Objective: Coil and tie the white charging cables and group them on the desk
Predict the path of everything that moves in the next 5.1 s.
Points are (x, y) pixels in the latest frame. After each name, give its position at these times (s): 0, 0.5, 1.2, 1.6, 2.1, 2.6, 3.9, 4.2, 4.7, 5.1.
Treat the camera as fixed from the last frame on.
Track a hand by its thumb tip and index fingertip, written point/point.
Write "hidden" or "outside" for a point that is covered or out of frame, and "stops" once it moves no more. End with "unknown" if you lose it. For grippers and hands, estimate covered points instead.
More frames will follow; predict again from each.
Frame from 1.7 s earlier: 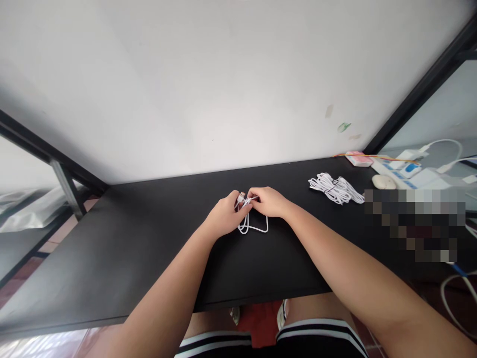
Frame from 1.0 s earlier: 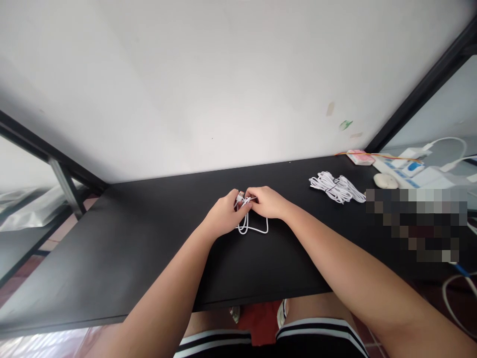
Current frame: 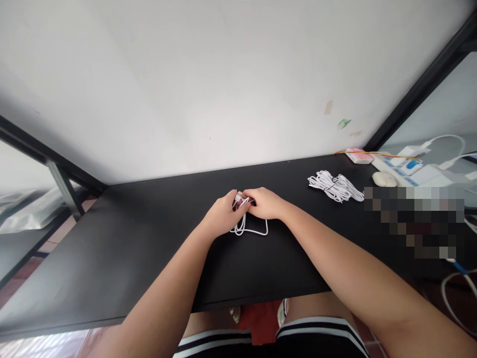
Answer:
white USB charging cable: (243, 221) (243, 220) (243, 221) (243, 221) (243, 222) (243, 222) (244, 223) (240, 211) (232, 192) (223, 191)
left hand: (249, 203)/(238, 208) (248, 204)/(237, 208) (248, 204)/(237, 208) (249, 204)/(238, 209) (250, 206)/(239, 210) (250, 206)/(239, 211) (250, 206)/(240, 211) (243, 193)/(231, 201) unknown
right hand: (249, 207)/(245, 206) (250, 206)/(244, 205) (249, 206)/(244, 206) (249, 207)/(244, 207) (250, 208)/(245, 207) (249, 208)/(245, 208) (249, 208)/(245, 207) (242, 200)/(246, 203) (255, 176)/(259, 179) unknown

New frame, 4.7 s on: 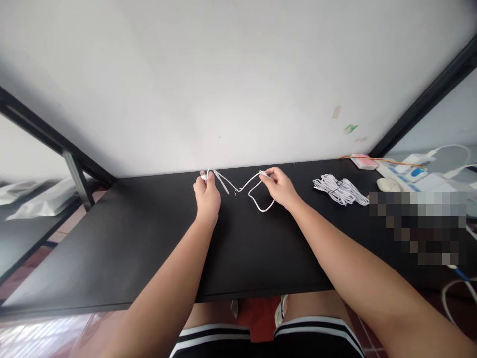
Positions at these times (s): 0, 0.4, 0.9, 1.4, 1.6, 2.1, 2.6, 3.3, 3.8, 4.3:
white USB charging cable: (238, 190) (230, 189) (235, 190) (249, 205) (247, 205) (246, 208) (245, 210) (241, 208) stops

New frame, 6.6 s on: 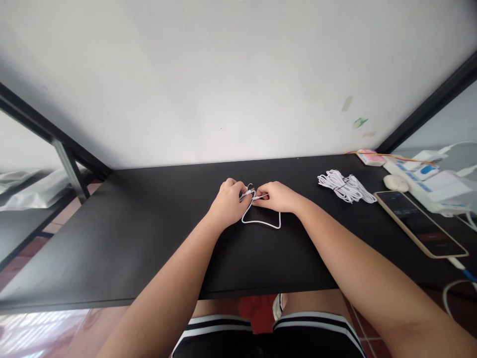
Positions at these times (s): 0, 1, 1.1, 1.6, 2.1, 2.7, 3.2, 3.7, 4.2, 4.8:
white USB charging cable: (247, 210) (247, 210) (247, 210) (248, 216) (248, 216) (248, 215) (249, 215) (249, 215) (252, 217) (255, 219)
left hand: (249, 195)/(247, 195) (252, 196)/(247, 197) (252, 197)/(247, 198) (254, 197)/(248, 201) (254, 197)/(248, 201) (254, 197)/(248, 200) (254, 196)/(248, 199) (254, 197)/(248, 199) (257, 201)/(252, 203) (260, 205)/(255, 204)

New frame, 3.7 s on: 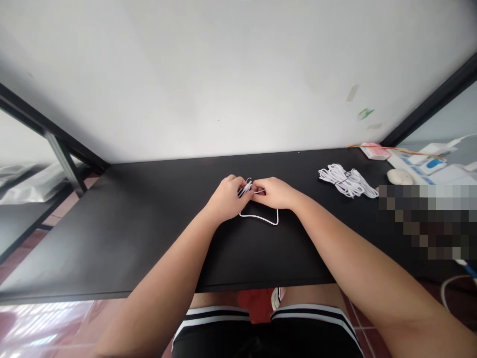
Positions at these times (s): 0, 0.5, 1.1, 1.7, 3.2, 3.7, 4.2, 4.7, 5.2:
white USB charging cable: (247, 210) (250, 212) (253, 214) (254, 216) (242, 198) (240, 197) (241, 199) (244, 201) (244, 204)
left hand: (252, 191)/(246, 194) (255, 196)/(250, 198) (258, 199)/(253, 199) (258, 201)/(253, 199) (237, 170)/(237, 171) (220, 162)/(223, 166) (235, 169)/(240, 177) (250, 178)/(248, 191) (250, 180)/(246, 193)
right hand: (253, 196)/(256, 197) (254, 198)/(256, 198) (256, 199)/(257, 198) (257, 200)/(256, 199) (250, 179)/(253, 191) (257, 173)/(264, 185) (252, 179)/(255, 188) (248, 186)/(254, 193) (249, 186)/(254, 193)

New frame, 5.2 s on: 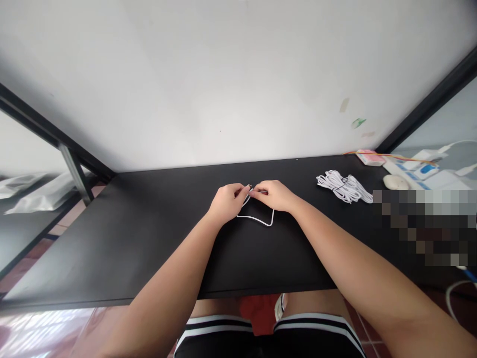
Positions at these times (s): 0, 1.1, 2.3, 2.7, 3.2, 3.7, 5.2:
white USB charging cable: (245, 210) (249, 215) (255, 217) (257, 219) (257, 222) (257, 208) (245, 202)
left hand: (250, 187)/(247, 200) (252, 192)/(245, 205) (256, 204)/(246, 209) (257, 210)/(251, 206) (256, 213)/(250, 205) (262, 225)/(259, 212) (227, 170)/(235, 180)
right hand: (249, 193)/(255, 199) (250, 194)/(255, 200) (250, 196)/(253, 201) (250, 198)/(253, 202) (249, 200)/(252, 202) (255, 206)/(250, 204) unknown

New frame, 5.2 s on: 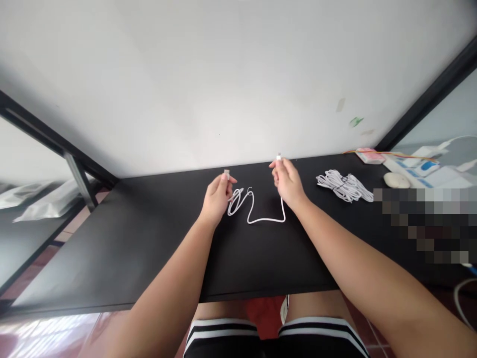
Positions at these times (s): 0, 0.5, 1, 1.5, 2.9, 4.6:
left hand: (227, 173)/(235, 182) (230, 175)/(241, 178) (232, 177)/(242, 178) (240, 180)/(242, 177) (228, 178)/(232, 183) (256, 203)/(259, 204)

